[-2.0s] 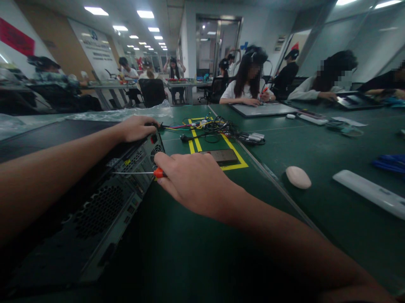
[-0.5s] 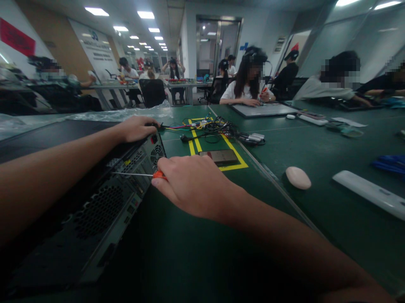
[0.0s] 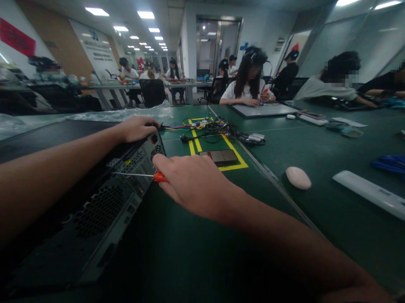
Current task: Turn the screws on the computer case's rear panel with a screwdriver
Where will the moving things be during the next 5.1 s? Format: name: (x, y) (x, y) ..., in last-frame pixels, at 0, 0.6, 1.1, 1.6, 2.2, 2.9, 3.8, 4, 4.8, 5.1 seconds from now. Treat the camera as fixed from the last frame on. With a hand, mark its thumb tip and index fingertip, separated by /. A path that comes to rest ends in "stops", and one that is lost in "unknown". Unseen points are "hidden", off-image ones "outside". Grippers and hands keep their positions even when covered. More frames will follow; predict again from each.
right hand: (164, 176)/(159, 170) (164, 175)/(162, 171) (157, 180)/(163, 174) (153, 182)/(164, 179) (164, 175)/(155, 164) (164, 173)/(161, 169) (155, 175)/(167, 178) (153, 181)/(162, 174) (162, 173)/(158, 169) (161, 171)/(159, 170)

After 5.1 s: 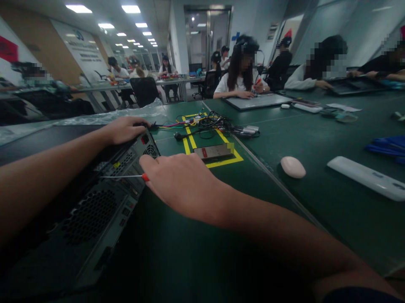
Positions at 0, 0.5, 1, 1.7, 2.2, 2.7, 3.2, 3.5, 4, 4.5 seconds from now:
orange-handled screwdriver: (144, 177) (144, 177) (146, 181) (191, 175) (190, 175) (186, 182) (182, 186) (184, 184) (189, 178) (188, 179)
right hand: (150, 171)/(149, 171) (150, 175)/(151, 172) (143, 186)/(151, 181) (186, 181)/(188, 179) (179, 181)/(189, 184) (174, 186)/(195, 191) (170, 187)/(194, 195) (171, 183)/(195, 192) (177, 176)/(191, 187) (178, 177)/(188, 186)

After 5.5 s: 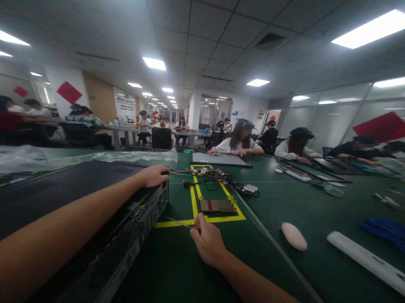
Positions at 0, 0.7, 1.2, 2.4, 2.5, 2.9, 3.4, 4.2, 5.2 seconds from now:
orange-handled screwdriver: (193, 227) (192, 221) (186, 209) (174, 222) (172, 221) (172, 226) (169, 228) (167, 227) (166, 229)
right hand: (192, 226)/(194, 228) (195, 228)/(193, 223) (194, 215)/(192, 212) (182, 227)/(180, 222) (179, 228)/(177, 222) (180, 232)/(178, 227) (178, 232)/(176, 228) (175, 228)/(179, 230) (174, 231)/(174, 223)

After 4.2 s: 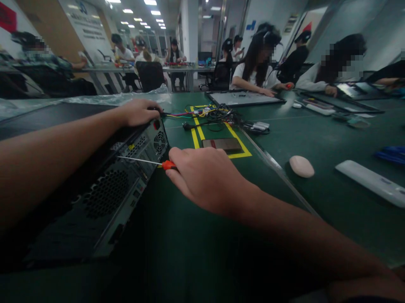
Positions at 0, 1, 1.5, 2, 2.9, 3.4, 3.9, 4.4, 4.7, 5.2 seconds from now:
right hand: (173, 165)/(179, 168) (173, 168)/(172, 161) (174, 168)/(172, 162) (165, 166)/(176, 170) (172, 162)/(171, 158) (168, 165)/(174, 165) (167, 170)/(168, 161) (175, 165)/(167, 159) (175, 165)/(169, 161) (174, 166)/(171, 162)

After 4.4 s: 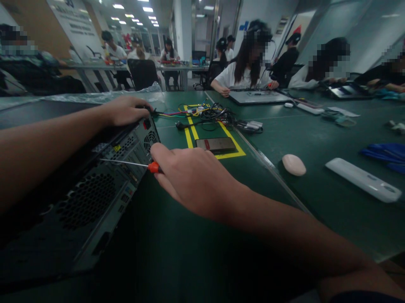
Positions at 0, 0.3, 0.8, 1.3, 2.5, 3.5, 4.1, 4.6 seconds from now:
right hand: (164, 166)/(156, 159) (164, 166)/(158, 161) (163, 167)/(160, 163) (161, 164)/(164, 164) (161, 163)/(160, 161) (158, 165)/(166, 168) (164, 165)/(156, 157) (165, 163)/(161, 161)

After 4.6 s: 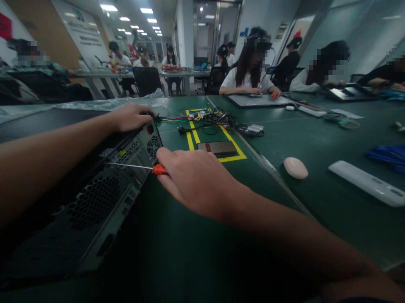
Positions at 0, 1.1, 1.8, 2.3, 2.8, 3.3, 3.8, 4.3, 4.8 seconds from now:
orange-handled screwdriver: (154, 169) (152, 172) (159, 172) (156, 185) (152, 191) (156, 185) (163, 174) (160, 176) (157, 177)
right hand: (166, 169)/(162, 166) (154, 178)/(161, 171) (162, 177)/(165, 171) (163, 193)/(162, 184) (161, 197)/(162, 187) (164, 193)/(165, 185) (169, 182)/(169, 175) (165, 185)/(166, 177) (162, 185)/(162, 178)

